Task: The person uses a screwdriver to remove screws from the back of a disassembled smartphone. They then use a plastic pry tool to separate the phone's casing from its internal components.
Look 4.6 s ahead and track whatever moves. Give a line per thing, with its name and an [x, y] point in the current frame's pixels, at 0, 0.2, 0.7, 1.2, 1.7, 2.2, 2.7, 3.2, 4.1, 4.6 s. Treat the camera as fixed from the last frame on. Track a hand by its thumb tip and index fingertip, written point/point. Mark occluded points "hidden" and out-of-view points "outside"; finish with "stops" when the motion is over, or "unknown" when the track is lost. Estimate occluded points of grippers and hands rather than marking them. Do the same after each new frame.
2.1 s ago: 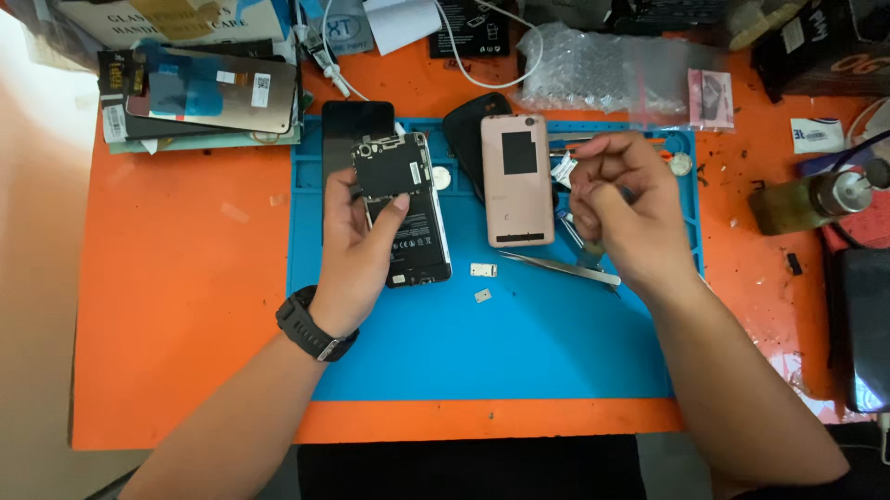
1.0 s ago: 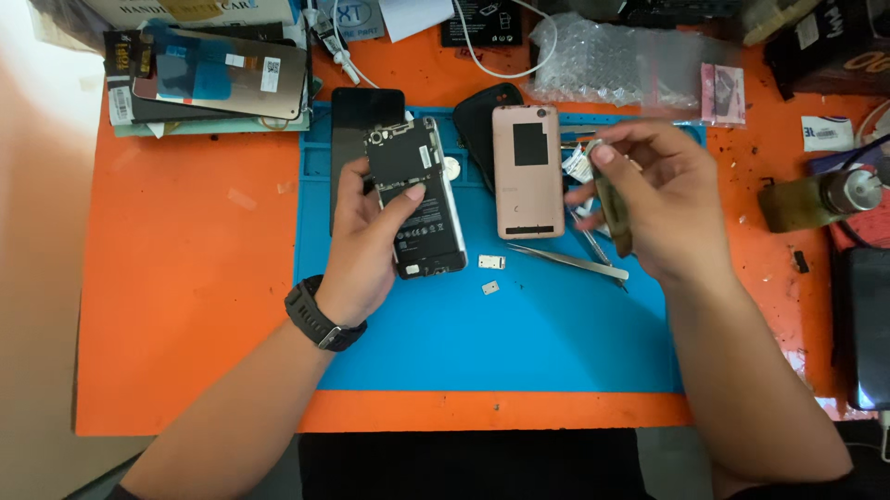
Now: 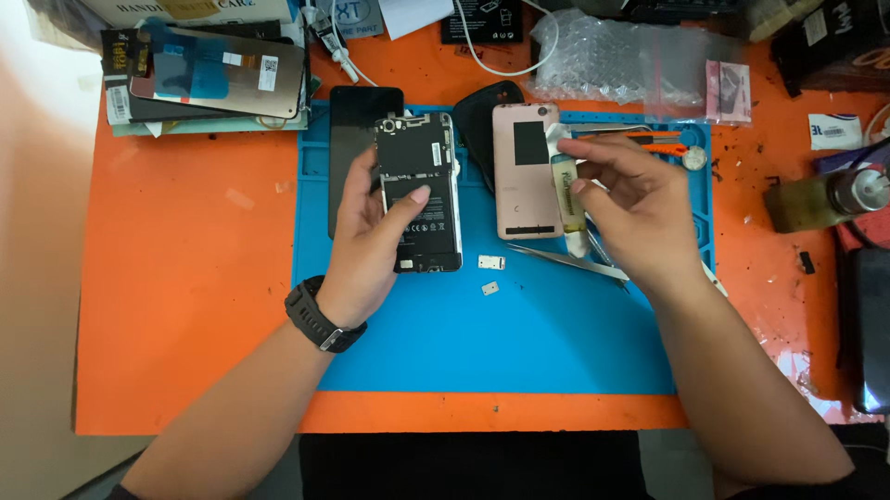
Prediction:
opened black smartphone: [420, 193] [421, 193] [404, 184] [398, 183] [407, 188] [409, 188] [406, 186] [408, 187] [432, 206] [438, 217]
olive-handled flat pry tool: [567, 194] [563, 189] [507, 210] [586, 185] [608, 192] [613, 199] stops
metal tweezers: [572, 261] [572, 261] [572, 261] [572, 261] [572, 261] [570, 261] [656, 270] [622, 271] [628, 288] [628, 288]
silver screwdriver with blue cap: [598, 250] [598, 250] [598, 250] [598, 250] [598, 250] [598, 250] [598, 250] [598, 250] [588, 254] [617, 230]
left hand: [416, 189]/[396, 143] [424, 197]/[397, 141] [411, 187]/[375, 132] [408, 187]/[374, 132] [416, 198]/[381, 138] [419, 194]/[384, 141] [418, 193]/[382, 139] [419, 193]/[386, 141] [444, 217]/[414, 150] [451, 213]/[426, 155]
right hand: [580, 183]/[569, 144] [580, 184]/[568, 136] [518, 215]/[511, 182] [582, 177]/[580, 160] [587, 220]/[599, 195] [597, 280]/[596, 270] [692, 298]/[681, 286] [635, 306]/[642, 290] [604, 271]/[608, 267] [644, 256]/[629, 224]

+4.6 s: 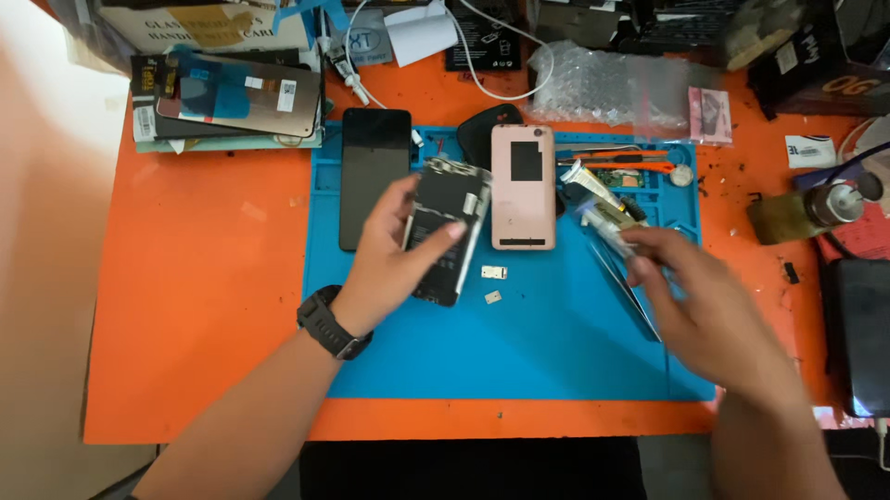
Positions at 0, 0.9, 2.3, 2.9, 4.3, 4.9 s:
opened black smartphone: [444, 231] [422, 228] [450, 318] stops
silver screwdriver with blue cap: [612, 233] [549, 235] [505, 265] [500, 278] [496, 277] [506, 277]
left hand: [457, 226]/[431, 173] [445, 234]/[411, 152] [452, 354]/[454, 291] [439, 355]/[446, 291] [450, 355]/[454, 294] [456, 350]/[456, 290]
right hand: [637, 266]/[622, 237] [538, 247]/[546, 227] [499, 285]/[534, 232] [492, 298]/[517, 255] [501, 294]/[505, 272] [501, 292]/[507, 262]

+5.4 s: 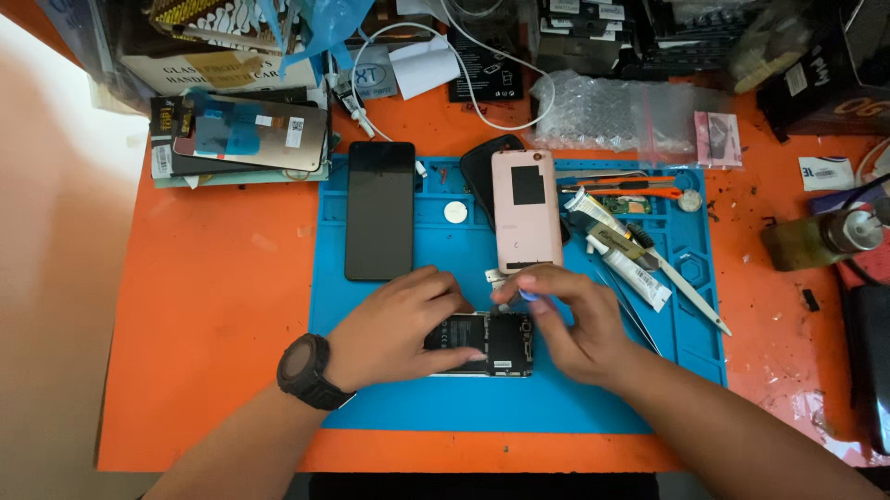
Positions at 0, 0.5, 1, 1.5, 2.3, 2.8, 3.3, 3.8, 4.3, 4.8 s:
silver screwdriver with blue cap: [517, 300] [512, 304] [503, 292] [529, 271] [524, 275] [544, 283] [547, 285] [545, 280] [528, 298] [530, 297]
left hand: [473, 356]/[467, 314] [480, 340]/[473, 315] [483, 333]/[480, 314] [482, 323]/[483, 323] [484, 314]/[487, 309] [482, 392]/[480, 315] [477, 383]/[475, 314] [467, 373]/[467, 309] stops
right hand: [531, 299]/[519, 282] [508, 317]/[510, 291] [492, 312]/[499, 269] [518, 293]/[560, 226] [510, 299]/[551, 235] [532, 290]/[564, 242] [533, 296]/[562, 256] [529, 286]/[559, 252] [516, 312]/[522, 288] [524, 310]/[527, 287]

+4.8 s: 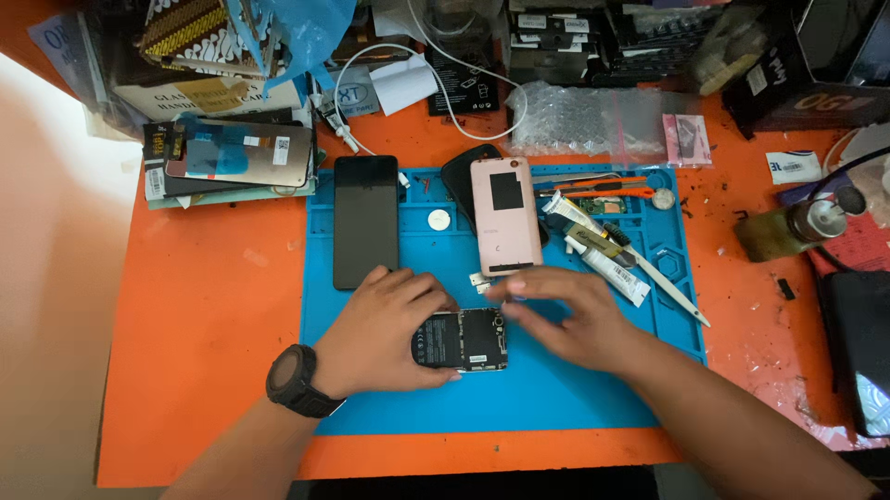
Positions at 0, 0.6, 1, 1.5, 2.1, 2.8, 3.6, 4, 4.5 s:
silver screwdriver with blue cap: [509, 294] [511, 298] [514, 292] [516, 287] [516, 281] [523, 276] [497, 303] [483, 315] [480, 313]
left hand: [453, 370]/[450, 314] [454, 369]/[449, 313] [465, 373]/[456, 309] [471, 362]/[458, 303] [466, 336]/[457, 287] [473, 319]/[472, 315] [469, 374]/[453, 311] [472, 372]/[454, 311] [476, 377]/[452, 312]
right hand: [505, 307]/[503, 284] [512, 305]/[505, 286] [526, 291]/[511, 279] [522, 291]/[516, 269] [510, 296]/[521, 246] [504, 297]/[555, 234] [487, 317]/[509, 278] [483, 323]/[489, 296] [481, 324]/[481, 301]

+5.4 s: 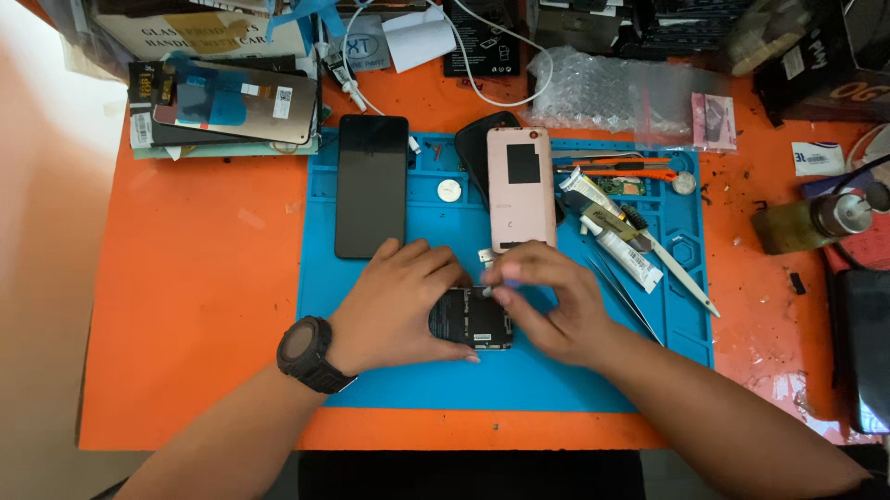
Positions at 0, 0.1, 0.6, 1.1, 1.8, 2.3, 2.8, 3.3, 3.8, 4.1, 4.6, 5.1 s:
silver screwdriver with blue cap: [501, 286] [500, 278] [498, 288] [503, 281] [498, 274] [519, 257] [513, 266] [496, 291] [489, 323] [480, 319] [486, 317] [476, 323]
left hand: [478, 354]/[458, 287] [477, 354]/[461, 284] [478, 354]/[460, 287] [481, 352]/[465, 287] [472, 324]/[462, 286] [474, 305]/[471, 302] [475, 302]/[466, 297] [469, 352]/[457, 287] stops
right hand: [497, 294]/[500, 274] [513, 278]/[508, 257] [486, 307]/[497, 271] [511, 283]/[507, 259] [493, 291]/[504, 251] [512, 275]/[551, 215] [500, 287]/[534, 232] [490, 305]/[503, 265] [488, 331]/[493, 321] [485, 327]/[479, 315] [487, 326]/[490, 314] [490, 330]/[487, 319]

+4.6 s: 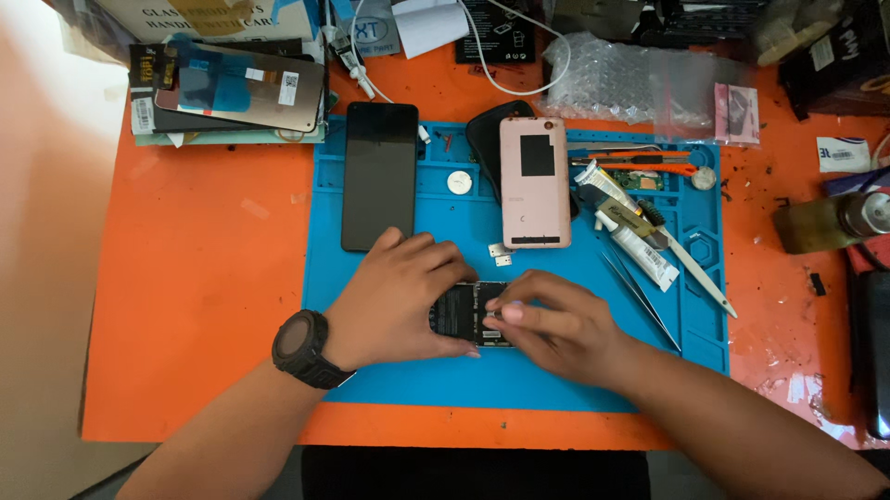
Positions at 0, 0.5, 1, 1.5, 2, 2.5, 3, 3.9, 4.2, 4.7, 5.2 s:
silver screwdriver with blue cap: [496, 314] [487, 320] [491, 321] [505, 311] [500, 304] [502, 297] [513, 283] [538, 258] [497, 267] [526, 251] [501, 267]
left hand: [480, 346]/[467, 280] [480, 353]/[465, 280] [478, 347]/[467, 283] [480, 347]/[469, 282] [488, 336]/[472, 292] [482, 333]/[467, 301] [480, 326]/[469, 300] [479, 329]/[475, 300] [481, 347]/[467, 291] [476, 357]/[476, 273] [476, 349]/[476, 283]
right hand: [497, 323]/[502, 312] [500, 327]/[499, 317] [487, 324]/[484, 305] [496, 322]/[501, 302] [499, 315]/[502, 292] [505, 304]/[503, 280] [505, 300]/[533, 248] [523, 273]/[579, 213] [490, 287]/[504, 216] [519, 261]/[542, 199] [498, 275]/[508, 214]

